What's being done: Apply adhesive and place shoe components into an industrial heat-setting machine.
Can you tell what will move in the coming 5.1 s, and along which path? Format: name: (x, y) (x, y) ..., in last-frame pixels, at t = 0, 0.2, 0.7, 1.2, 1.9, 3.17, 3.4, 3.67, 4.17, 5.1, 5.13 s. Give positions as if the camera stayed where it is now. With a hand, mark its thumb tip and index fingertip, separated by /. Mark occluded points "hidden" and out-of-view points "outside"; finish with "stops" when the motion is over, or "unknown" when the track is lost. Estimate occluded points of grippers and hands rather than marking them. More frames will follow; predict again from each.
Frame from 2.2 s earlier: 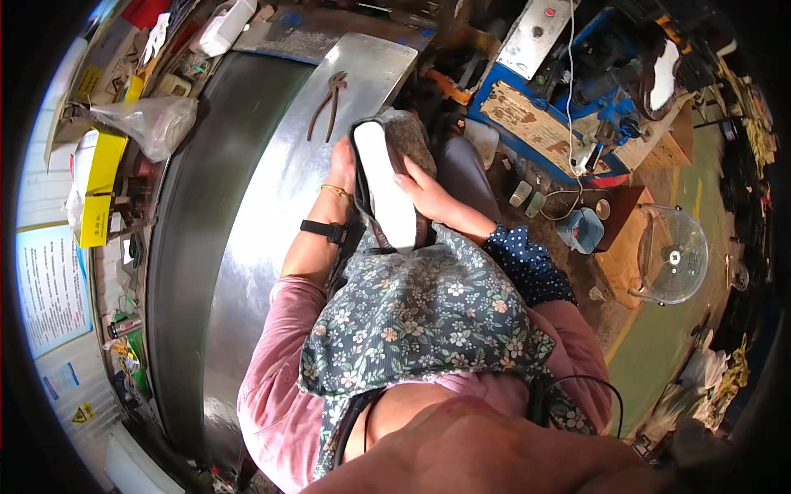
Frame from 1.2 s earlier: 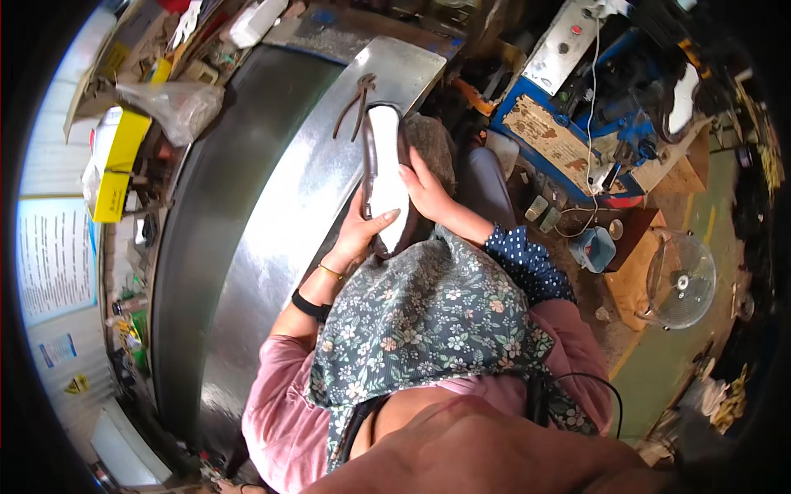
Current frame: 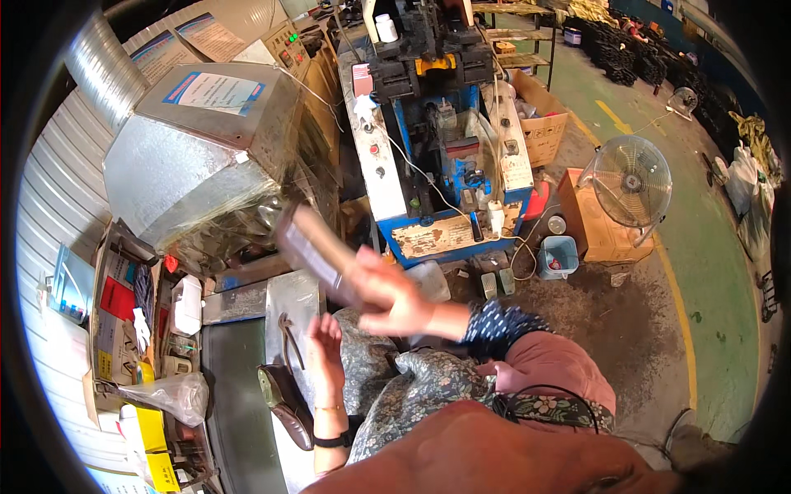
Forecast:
brown leather shoe on a green last: (287, 405) (287, 405) (287, 405) (285, 402) (428, 135) (436, 110) (454, 94) (432, 100) stops
brown leather shoe on a green last: (328, 259) (313, 368) (360, 360) (258, 259) stops
brown leather shoe on a green last: hidden hidden outside outside outside outside outside outside outside (244, 445) (244, 444)
left hand: (306, 339)/(316, 318) (285, 342)/(290, 325) (313, 403)/(294, 396) (292, 400)/(266, 401) (348, 387)/(343, 377) (345, 392)/(345, 387) (321, 431)/(316, 429) outside outside (262, 465)/(237, 457) (266, 466)/(242, 459)
right hand: (367, 319)/(357, 270) (351, 366)/(328, 318) (366, 329)/(358, 329) (293, 351)/(287, 343) (441, 151)/(440, 121) (440, 120)/(442, 93) (453, 96)/(453, 76) (420, 239)/(413, 232) (451, 293)/(451, 289) (469, 324)/(467, 322) (469, 326)/(467, 324)

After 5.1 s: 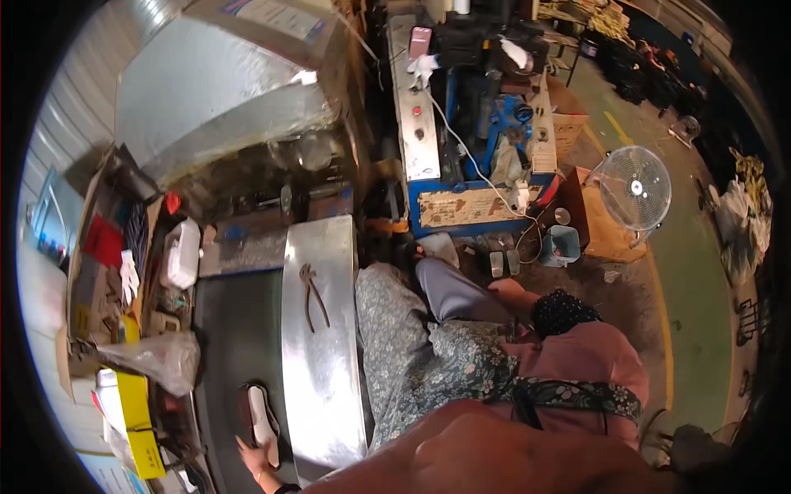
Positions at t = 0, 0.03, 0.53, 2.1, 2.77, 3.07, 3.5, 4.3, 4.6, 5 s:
brown leather shoe on a green last: (260, 422) (258, 421) (287, 362) (428, 314) (417, 317) (415, 323) (385, 330) (388, 327) (386, 327) (350, 350)
left hand: (263, 445)/(234, 437) (267, 446)/(239, 439) (287, 386)/(285, 382) (374, 293)/(351, 279) (382, 299)/(362, 292) (384, 295)/(364, 288) (354, 312)/(352, 328) (406, 349)/(366, 340) (395, 343)/(362, 327) (354, 376)/(333, 362)
right hand: (493, 291)/(489, 290) (492, 293)/(489, 292) (404, 249)/(397, 240) (367, 287)/(357, 274) (397, 303)/(405, 305) (410, 311)/(407, 305) (379, 326)/(386, 300) (386, 312)/(379, 302) (367, 301)/(369, 299) (405, 220)/(401, 216)

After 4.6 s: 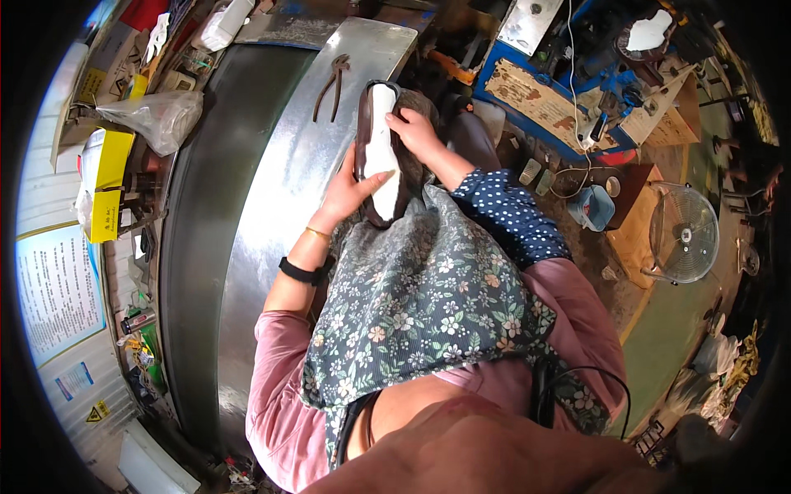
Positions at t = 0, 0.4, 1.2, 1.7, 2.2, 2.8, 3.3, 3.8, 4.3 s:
brown leather shoe on a green last: (646, 36) (646, 36) (588, 38) (425, 204) (403, 14) outside stops
brown leather shoe on a green last: (381, 153) (329, 157) (295, 176) (295, 176) (300, 169) (534, 26) (684, 57) (674, 45) (678, 31)
left hand: (384, 175)/(363, 141) (325, 185)/(315, 160) (411, 140)/(412, 119) (414, 197)/(402, 155) (307, 164)/(274, 152) (394, 157)/(390, 122) (360, 177)/(362, 169) (373, 174)/(376, 166) (367, 169)/(370, 168)
right hand: (385, 118)/(390, 118) (475, 64)/(474, 59) (577, 79)/(617, 39) (442, 203)/(420, 179) (396, 21)/(414, 2) (539, 74)/(556, 28) (668, 53)/(683, 38) (645, 50)/(660, 32) (653, 28)/(666, 16)

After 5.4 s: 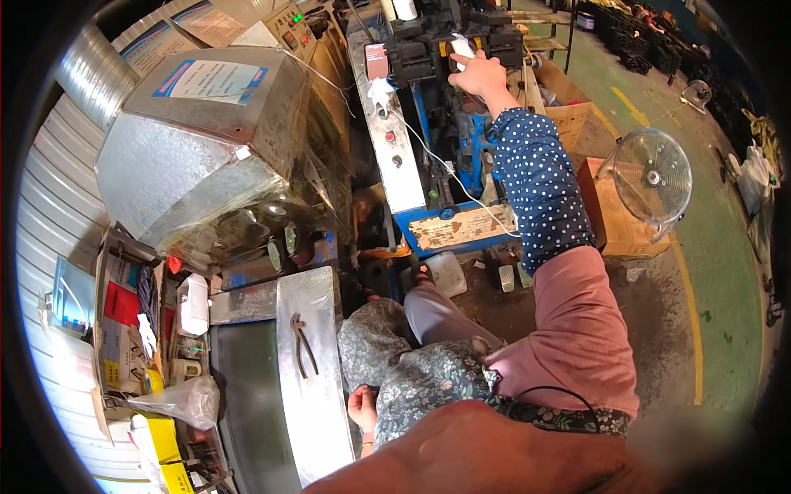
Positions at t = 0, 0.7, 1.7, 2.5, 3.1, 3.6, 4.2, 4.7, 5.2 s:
brown leather shoe on a green last: (467, 64) (466, 59) (467, 71) (322, 323) (352, 397) (241, 277) hidden hidden hidden
left hand: (364, 388)/(366, 387) (365, 389)/(367, 387) (366, 387)/(369, 385) (301, 347)/(322, 324) (312, 413)/(304, 410) (330, 426)/(312, 421) (323, 380)/(316, 372) outside outside
right hand: (455, 80)/(455, 55) (455, 67)/(473, 33) (455, 85)/(477, 58) (371, 379)/(354, 325) (368, 361)/(360, 365) (269, 330)/(265, 319) (389, 363)/(386, 361) (416, 351)/(417, 351) (425, 338)/(426, 334)

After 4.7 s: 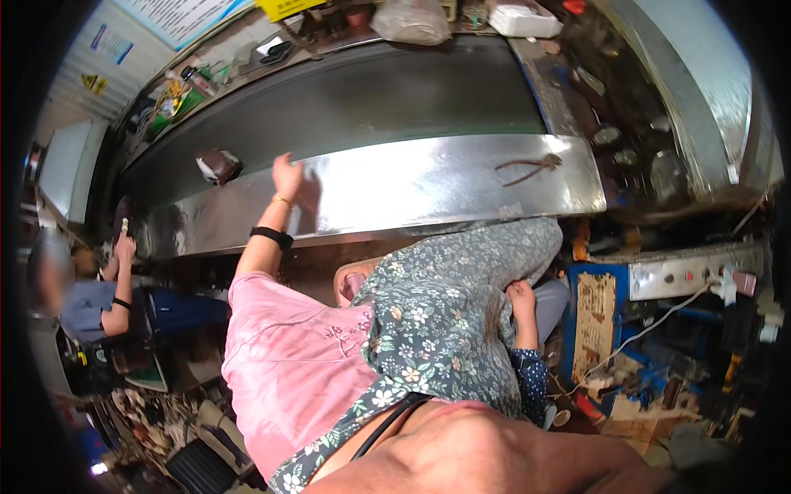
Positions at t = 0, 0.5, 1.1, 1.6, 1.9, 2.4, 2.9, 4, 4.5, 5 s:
brown leather shoe on a green last: (219, 165) (220, 163) (252, 157) (349, 126) (359, 124) (423, 127) (552, 271) (533, 289) (513, 296) (511, 286)
left hand: (300, 159)/(290, 152) (223, 168)/(218, 172) (283, 132)/(284, 143) (356, 129)/(346, 95) (357, 127)/(345, 105) (410, 141)/(384, 125) (520, 299)/(515, 269) (551, 242)/(559, 224) (541, 248)/(542, 232) (540, 237)/(541, 220)
right hand: (509, 287)/(508, 286) (517, 294)/(519, 293) (520, 287)/(523, 284) (516, 293)/(516, 294) (511, 293)/(508, 290) (539, 280)/(548, 280) (618, 259)/(626, 245) (551, 276)/(541, 277) (529, 267)/(531, 273) (521, 277)/(520, 274)

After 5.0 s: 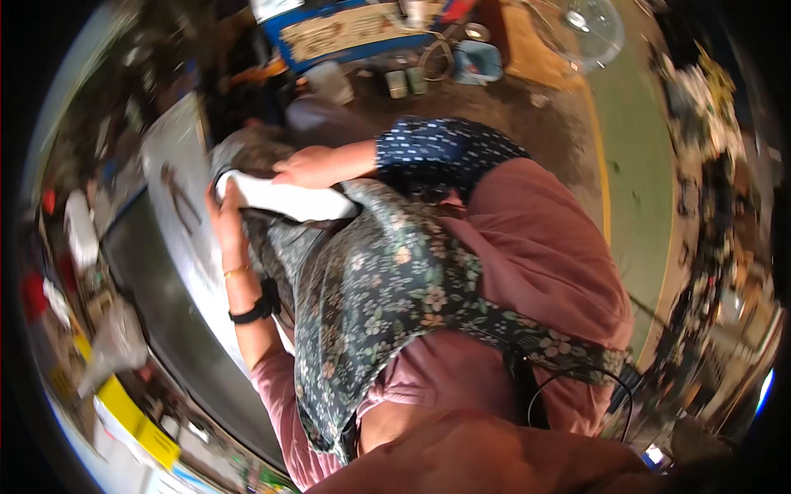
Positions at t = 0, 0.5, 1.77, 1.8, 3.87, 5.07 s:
brown leather shoe on a green last: (287, 198) (261, 202) (211, 244) (210, 254) (210, 374) (210, 374)
left hand: (228, 184)/(217, 181) (201, 212)/(208, 197) (245, 321)/(233, 333) stops
right hand: (275, 188)/(279, 176) (240, 194)/(241, 177) (219, 265)/(205, 267) (223, 279)/(211, 280) (318, 442)/(309, 446) (333, 435)/(332, 443)

